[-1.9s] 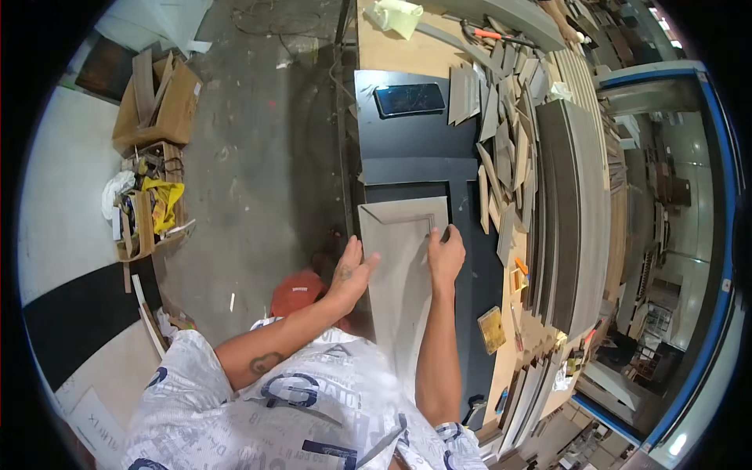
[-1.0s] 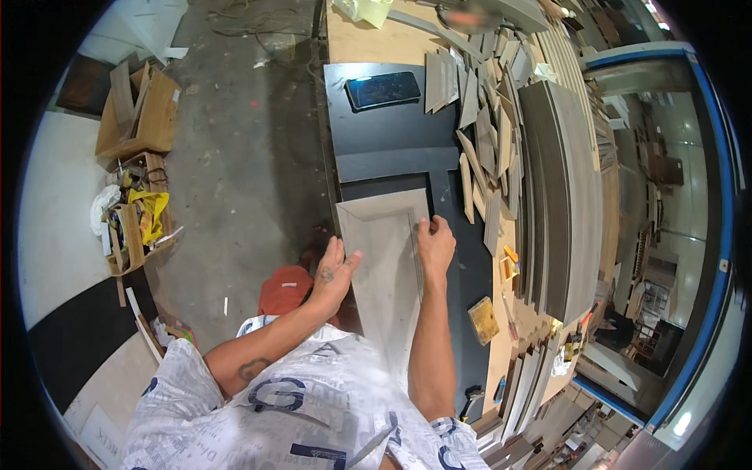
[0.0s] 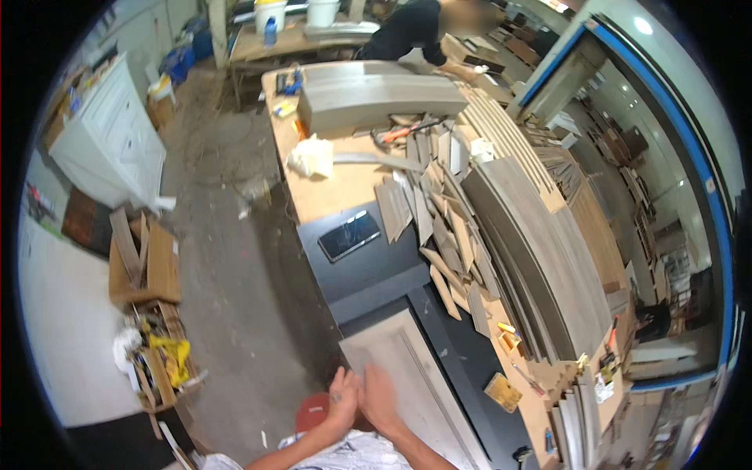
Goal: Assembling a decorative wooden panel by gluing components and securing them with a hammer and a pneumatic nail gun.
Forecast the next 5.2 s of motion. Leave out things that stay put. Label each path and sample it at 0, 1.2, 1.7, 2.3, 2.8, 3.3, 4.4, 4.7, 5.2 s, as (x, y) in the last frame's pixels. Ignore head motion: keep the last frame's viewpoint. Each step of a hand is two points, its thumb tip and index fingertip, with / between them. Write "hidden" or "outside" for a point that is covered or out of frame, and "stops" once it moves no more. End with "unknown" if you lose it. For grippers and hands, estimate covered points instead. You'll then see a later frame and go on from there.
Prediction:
gray wooden door panel: (417, 399) (394, 394) (398, 392) (419, 408) (419, 400) (419, 409) (417, 415) stops
left hand: (356, 378)/(342, 370) (354, 373)/(335, 365) (354, 371)/(335, 363) (354, 376)/(344, 365) (361, 384)/(345, 372) (311, 350)/(297, 336) (418, 334)/(427, 327) (424, 364)/(432, 355) (450, 406)/(455, 388)
right hand: (360, 386)/(369, 366) (404, 347)/(418, 327) (407, 343)/(421, 324) (366, 383)/(376, 365) (364, 391)/(371, 371) (405, 423)/(418, 414) (393, 446)/(392, 437) (388, 452)/(391, 443) (394, 445)/(395, 440)

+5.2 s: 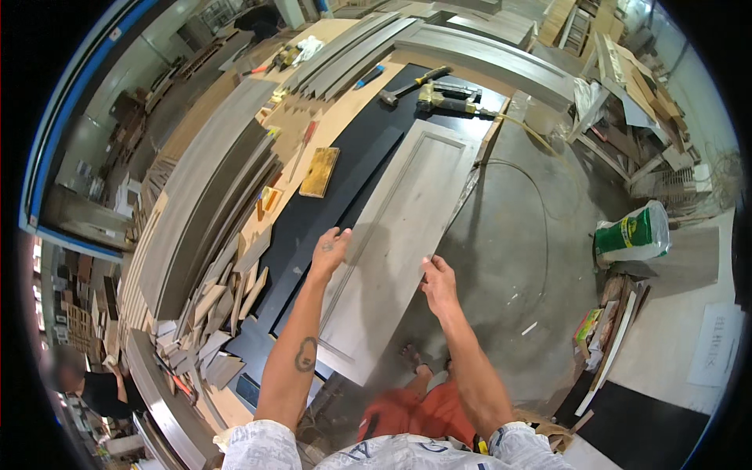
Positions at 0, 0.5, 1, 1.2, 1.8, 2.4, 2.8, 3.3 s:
gray wooden door panel: (394, 241) (407, 246) (446, 236) (441, 228) (397, 247) (387, 258) (387, 233) (367, 229)
left hand: (348, 231)/(335, 231) (360, 234)/(364, 245) (402, 248)/(411, 250) (402, 260)/(412, 258) (448, 278)/(449, 266) (437, 251)/(434, 243) (397, 265)/(407, 249) (437, 300)/(437, 316)
right hand: (424, 259)/(419, 258) (437, 265)/(437, 256) (498, 237)/(488, 227) (491, 210)/(473, 202) (410, 194)/(396, 204) (373, 203)/(362, 215) (419, 88)/(412, 95) (523, 304)/(521, 308)

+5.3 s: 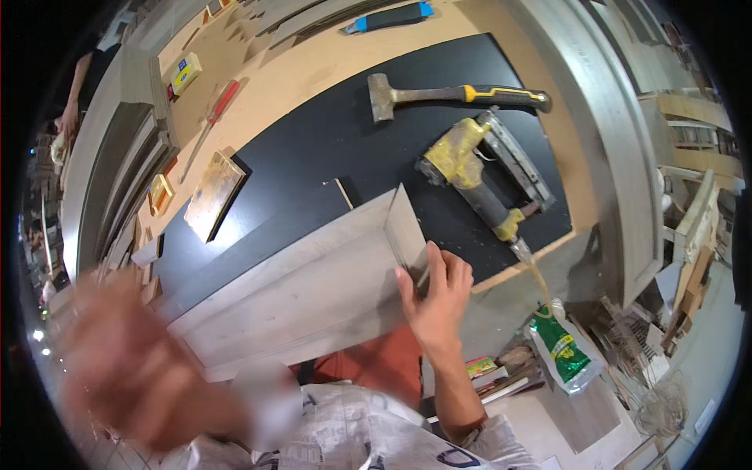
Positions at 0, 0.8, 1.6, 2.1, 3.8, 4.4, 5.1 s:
gray wooden door panel: (308, 300) (310, 309) (326, 313) (328, 313) (319, 298) (297, 263) (311, 265)
right hand: (410, 275)/(440, 247) (413, 293)/(439, 260) (414, 295)/(441, 263) (416, 297)/(441, 266) (451, 324)/(483, 293) (432, 311)/(450, 295) (440, 310)/(452, 297)

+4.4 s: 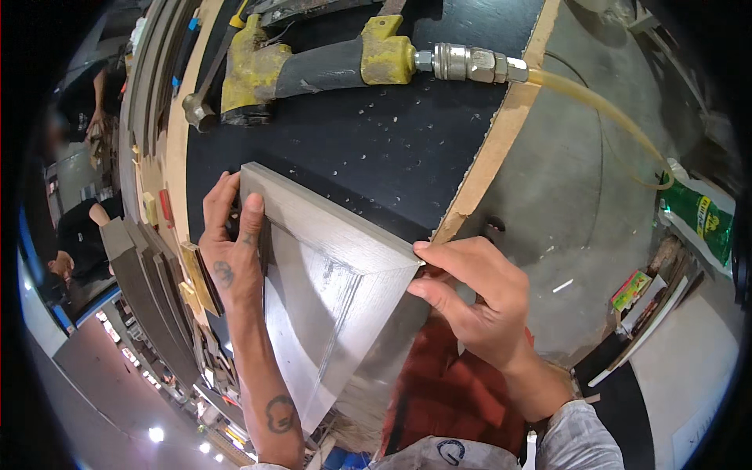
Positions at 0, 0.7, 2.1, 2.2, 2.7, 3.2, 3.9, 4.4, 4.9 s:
gray wooden door panel: (315, 294) (305, 290) (309, 293) (309, 292) (311, 288) (300, 280) (308, 280) (311, 282) (315, 287)
left hand: (262, 195)/(243, 176) (267, 192)/(247, 175) (260, 195)/(240, 179) (259, 195)/(241, 179) (266, 193)/(249, 176) (270, 193)/(251, 175) (277, 185)/(248, 177) (273, 192)/(256, 174) (271, 190)/(254, 175)
right hand: (417, 286)/(424, 246) (425, 280)/(428, 247) (400, 272)/(424, 255) (400, 279)/(424, 253) (414, 299)/(427, 252) (425, 294)/(446, 245) (433, 288)/(450, 240) (427, 292)/(444, 244) (418, 290)/(433, 249)

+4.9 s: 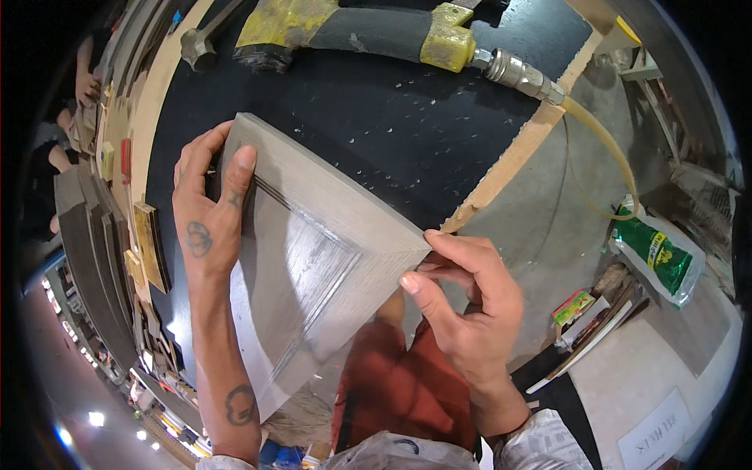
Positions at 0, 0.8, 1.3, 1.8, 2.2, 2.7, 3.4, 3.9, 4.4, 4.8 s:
gray wooden door panel: (294, 268) (276, 284) (276, 283) (252, 305) (240, 330) (223, 328) (204, 303) (201, 288) stops
yellow pneumatic nail gun: (358, 28) (358, 28) (358, 28) (358, 28) outside (421, 4) (350, 54) (339, 59) stops
left hand: (256, 150)/(234, 132) (236, 149)/(215, 131) (239, 156)/(220, 133) (280, 152)/(259, 124) (307, 152)/(281, 127) (296, 152)/(278, 127) (280, 172)/(259, 146) (277, 171)/(259, 148) unknown
right hand: (409, 280)/(431, 239) (341, 327)/(412, 265) (348, 338)/(405, 268) (472, 195)/(522, 119) (434, 9)/outside (404, 10)/outside (347, 58)/(405, 14) (347, 59)/(405, 16) (351, 59)/(404, 16) (354, 58)/(406, 14)

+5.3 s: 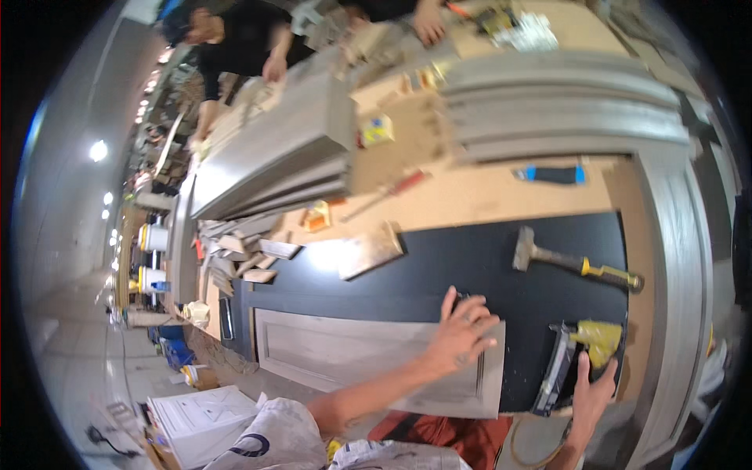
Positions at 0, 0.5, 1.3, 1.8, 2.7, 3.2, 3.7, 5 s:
gray wooden door panel: (376, 358) (350, 360) (345, 353) (377, 362) (397, 371) (396, 369) (404, 365) (429, 364)
yellow pneumatic nail gun: (579, 362) (586, 338) (584, 351) stops
left hand: (492, 342)/(496, 319) (487, 359)/(494, 334) (483, 403)/(502, 392) (460, 404)/(461, 379) (458, 406)/(465, 386) (461, 408)/(465, 385) (464, 417)/(477, 381) (456, 414)/(486, 392)
right hand: (587, 357)/(607, 355) (590, 339)/(618, 332) (581, 364)/(599, 352) (487, 408)/(492, 394) (487, 412)/(490, 402) (483, 413)/(491, 402) (482, 414)/(491, 404) (469, 415)/(486, 408)

